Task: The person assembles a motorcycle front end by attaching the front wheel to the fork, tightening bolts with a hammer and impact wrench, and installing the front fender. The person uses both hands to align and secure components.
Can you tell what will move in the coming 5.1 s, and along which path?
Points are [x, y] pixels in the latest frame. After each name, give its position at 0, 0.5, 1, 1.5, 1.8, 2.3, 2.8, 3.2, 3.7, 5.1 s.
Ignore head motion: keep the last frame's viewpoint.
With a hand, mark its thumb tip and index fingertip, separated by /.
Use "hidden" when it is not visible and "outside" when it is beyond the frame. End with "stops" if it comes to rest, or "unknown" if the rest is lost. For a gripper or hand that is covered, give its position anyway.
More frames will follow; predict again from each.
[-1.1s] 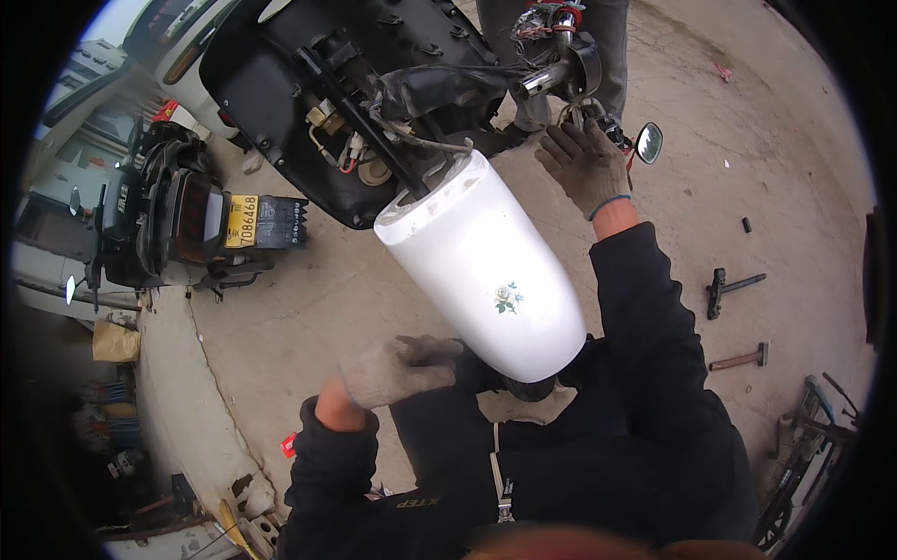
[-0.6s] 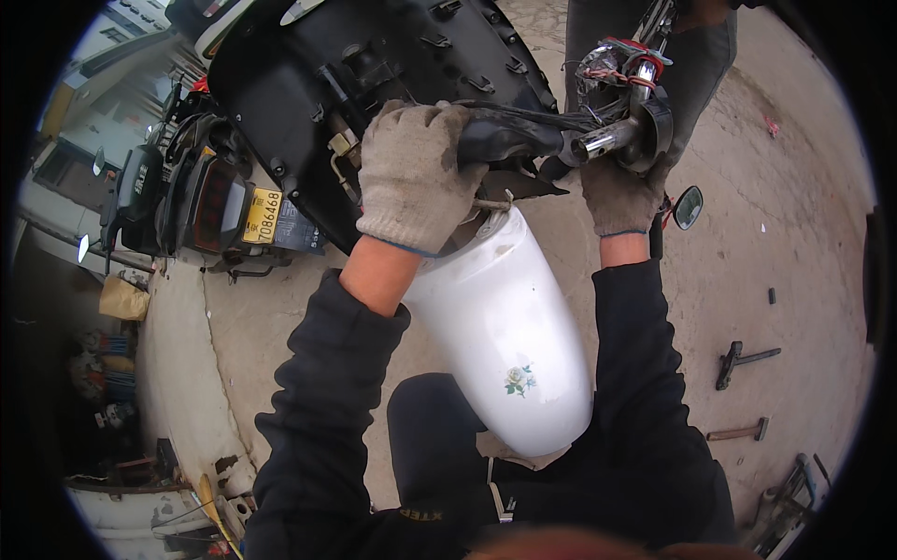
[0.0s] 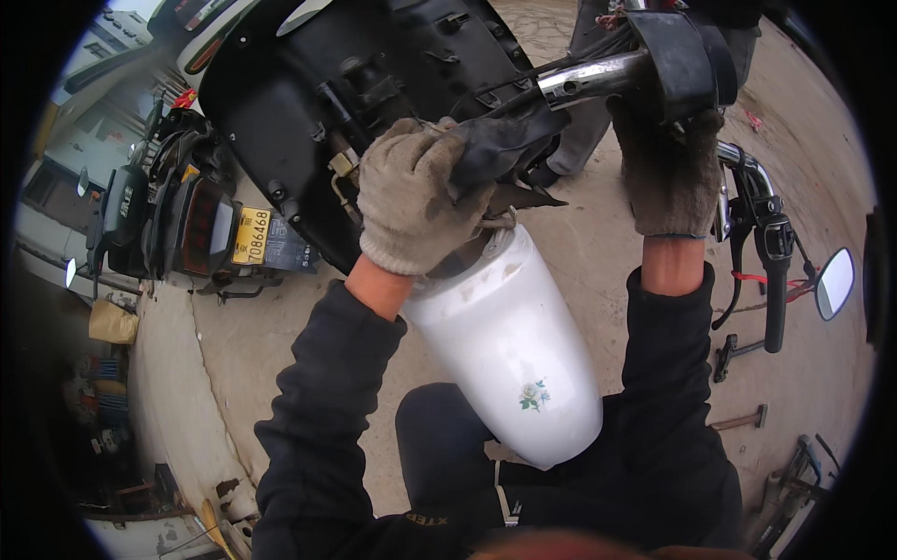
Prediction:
chrome handlebar assembly with mirror: [670, 70] [783, 66] hidden hidden hidden hidden outside outside hidden hidden
black-wrapped wiring harness: [498, 146] [503, 130] [446, 118] [447, 98] [445, 107] [441, 123] [456, 90] [425, 77] [387, 64] [363, 71]
left hand: [477, 187]/[464, 132] [525, 64]/outside outside outside unknown
right hand: [717, 120]/[664, 76] outside outside outside outside [525, 162]/[523, 137] [485, 184]/[482, 189] [437, 195]/[445, 184] [446, 199]/[444, 188] [492, 201]/[482, 176]

